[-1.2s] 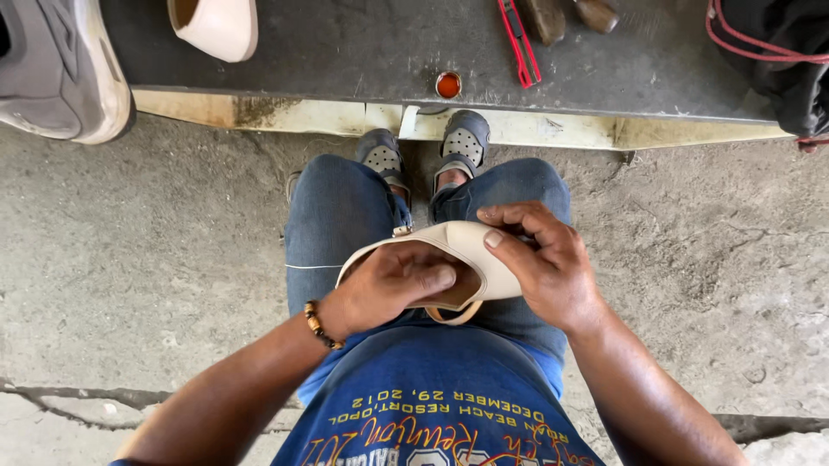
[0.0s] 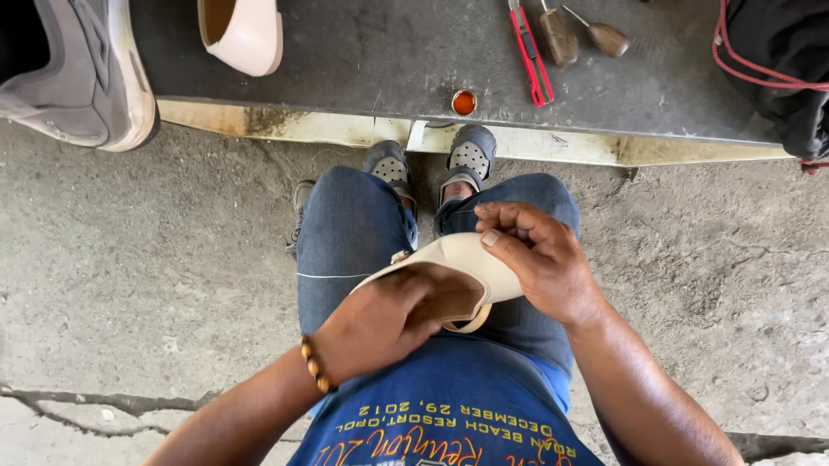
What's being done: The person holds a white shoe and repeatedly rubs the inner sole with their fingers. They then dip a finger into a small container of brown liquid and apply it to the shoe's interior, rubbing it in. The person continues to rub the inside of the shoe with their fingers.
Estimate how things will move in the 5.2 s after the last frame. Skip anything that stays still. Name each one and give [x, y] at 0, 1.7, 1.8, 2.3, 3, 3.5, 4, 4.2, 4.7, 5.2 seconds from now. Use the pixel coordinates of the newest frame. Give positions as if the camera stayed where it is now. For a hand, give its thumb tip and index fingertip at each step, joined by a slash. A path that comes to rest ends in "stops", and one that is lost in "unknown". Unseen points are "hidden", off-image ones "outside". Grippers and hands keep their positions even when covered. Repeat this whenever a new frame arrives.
white Mary Jane shoe with tan lining: [438, 280] hidden outside outside stops
white Mary Jane shoe without insole: [241, 28] [241, 28] [241, 28] [241, 28] [241, 28] [241, 28] [241, 28] [241, 28] outside [330, 218]
left hand: [451, 331]/[442, 295] outside outside outside outside [355, 6]/[392, 3] [336, 83]/[331, 61] [273, 50]/[267, 27] [231, 79]/[212, 57] [463, 236]/[419, 232]
right hand: [486, 237]/[480, 229] [529, 189]/[518, 183] [530, 189]/[517, 183] [524, 191]/[511, 183] [521, 190]/[512, 182] [523, 191]/[511, 181] [519, 190]/[510, 179] [523, 189]/[512, 178] [516, 191]/[508, 180] [499, 223]/[483, 190]

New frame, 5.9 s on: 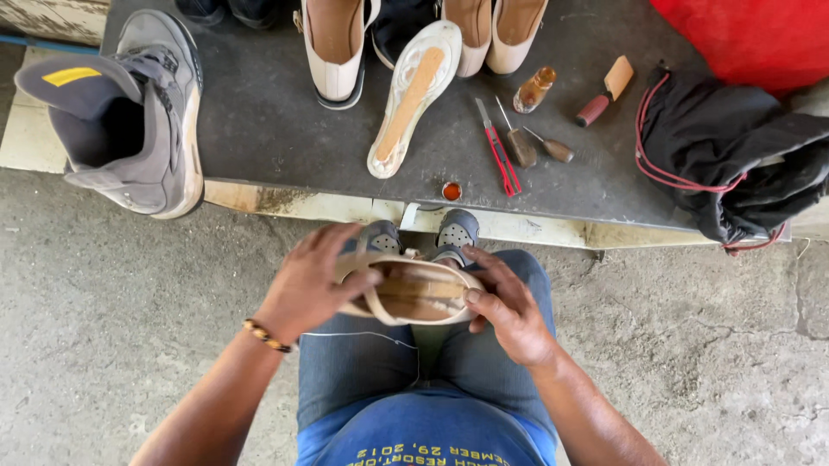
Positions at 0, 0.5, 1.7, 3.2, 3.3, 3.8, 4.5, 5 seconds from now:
white Mary Jane shoe without insole: [404, 290] [367, 287] [380, 298] [382, 302] [382, 302] [382, 306] [393, 297] [382, 295]
small round cap of brown glue: [451, 190] [451, 190] [451, 190] [463, 173] stops
left hand: [376, 287]/[359, 236] [298, 265]/[331, 220] [387, 308]/[401, 283] [388, 316]/[395, 292] [387, 315]/[395, 291] [389, 316]/[401, 298] [392, 323]/[405, 303] [399, 317]/[390, 301]
right hand: [470, 303]/[466, 261] [443, 343]/[438, 289] [485, 213]/[491, 180] [467, 194]/[465, 163] [468, 192]/[467, 161] [478, 193]/[474, 160] [543, 189]/[545, 140] [401, 304]/[393, 283]

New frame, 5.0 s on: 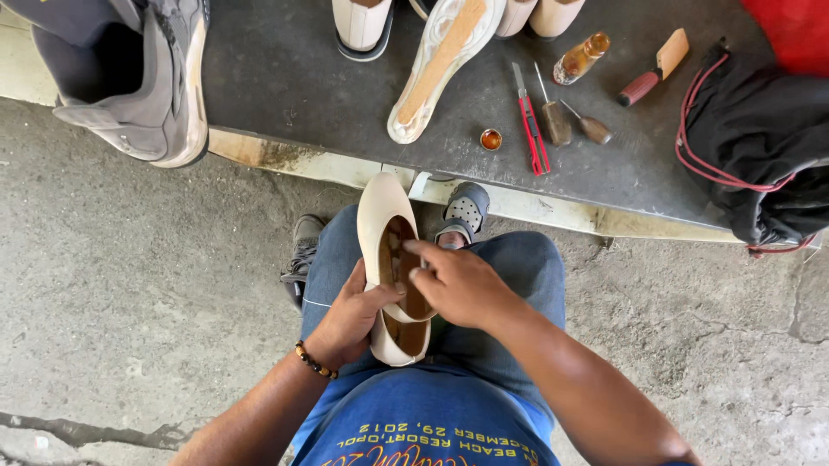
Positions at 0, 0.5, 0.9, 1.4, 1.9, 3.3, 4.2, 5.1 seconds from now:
left hand: [410, 293]/[401, 274] [399, 298]/[391, 281] [399, 303]/[392, 280] [398, 301]/[392, 281] [398, 302]/[391, 281] [385, 308]/[392, 281] [379, 307]/[391, 280] [387, 315]/[397, 281]
right hand: [415, 279]/[406, 256] [384, 268]/[393, 258] [396, 286]/[394, 282] [401, 280]/[402, 273] [399, 276]/[398, 267] [508, 207]/[508, 177] [481, 159]/[486, 152] [474, 249]/[449, 208]

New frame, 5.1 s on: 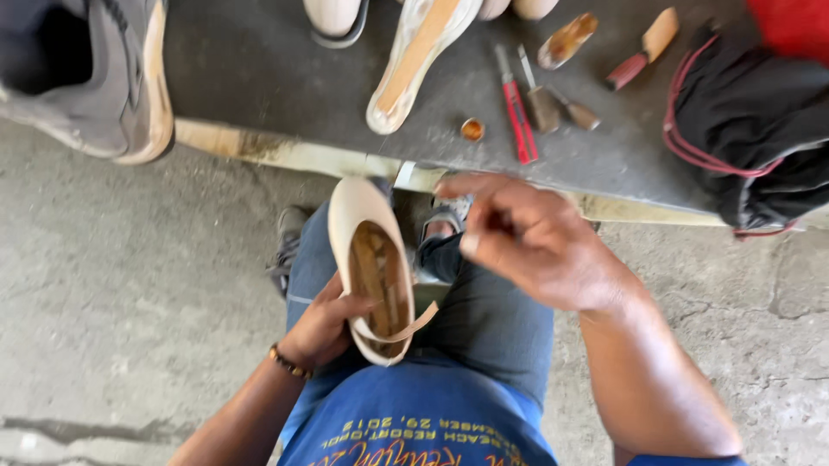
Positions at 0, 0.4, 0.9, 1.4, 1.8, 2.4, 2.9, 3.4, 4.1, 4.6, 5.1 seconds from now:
white Mary Jane shoe without insole: [372, 272] [374, 273] [368, 270] [373, 274] [372, 272] [379, 272] [373, 269] [394, 338] [375, 281] [367, 275] [368, 276]
left hand: [374, 313]/[385, 277] [375, 320]/[379, 280] [376, 317]/[380, 275] [380, 320]/[385, 276] [379, 322]/[383, 279] [384, 322]/[387, 275] [379, 310]/[381, 267] [334, 308]/[394, 290] [348, 263]/[383, 262] [339, 252]/[392, 260] [339, 252]/[386, 262]
right hand: [462, 249]/[435, 206] [417, 319]/[383, 282] [392, 294]/[377, 274] [398, 294]/[375, 272] [394, 313]/[385, 304] [394, 311]/[392, 300] [398, 310]/[411, 235] [450, 263]/[414, 183] [486, 210]/[499, 171] [491, 173]/[500, 151] [467, 163]/[474, 147]

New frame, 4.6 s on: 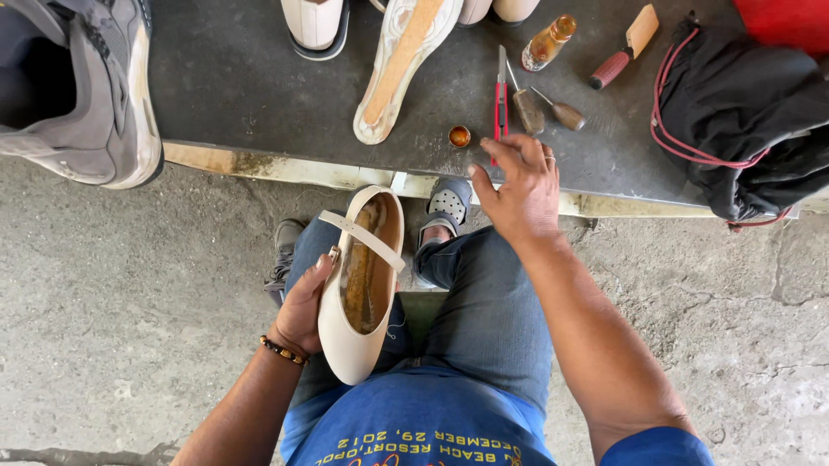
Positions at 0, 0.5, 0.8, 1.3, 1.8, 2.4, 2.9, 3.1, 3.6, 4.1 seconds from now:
left hand: [330, 263]/[384, 268] [330, 263]/[379, 270] [333, 262]/[379, 270] [331, 265]/[376, 267] [336, 266]/[379, 268] [334, 257]/[382, 263] [347, 260]/[375, 291] [352, 263]/[378, 274] [352, 267]/[377, 253] [355, 266]/[379, 241]
right hand: [476, 175]/[484, 153] [452, 167]/[458, 151] [451, 160]/[457, 150] [459, 147]/[464, 135] [467, 163]/[473, 119] [385, 322]/[372, 282] [372, 289]/[376, 274] [379, 271]/[392, 257] [377, 277]/[393, 263] [373, 286]/[392, 275]

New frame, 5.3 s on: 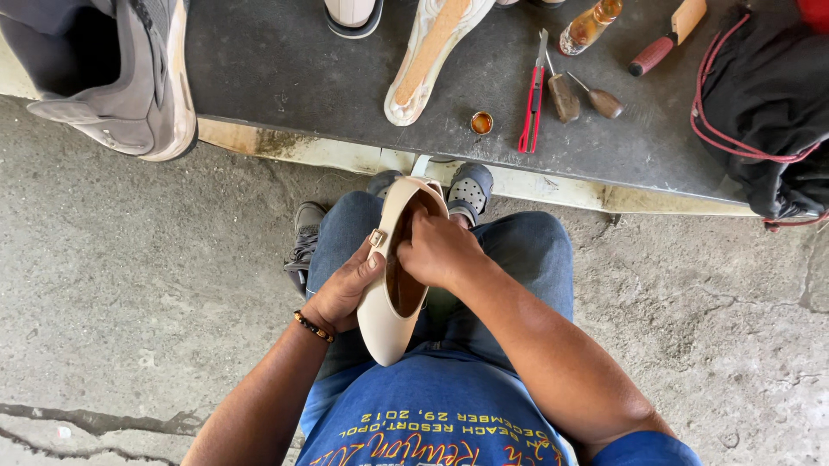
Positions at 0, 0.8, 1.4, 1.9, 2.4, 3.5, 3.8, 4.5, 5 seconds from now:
left hand: [393, 253]/[406, 222] [371, 245]/[409, 248] [370, 236]/[411, 252] [364, 240]/[405, 254] [366, 241]/[408, 254] [367, 241]/[411, 253] [372, 240]/[413, 249] [373, 238]/[407, 264] [383, 242]/[403, 267]
right hand: [404, 255]/[422, 237] [427, 278]/[403, 266] [506, 160]/[521, 116] [479, 158]/[486, 132] [470, 153]/[477, 139] [528, 114]/[544, 53] [435, 315]/[415, 271] [392, 356]/[388, 308] [395, 352]/[398, 310]

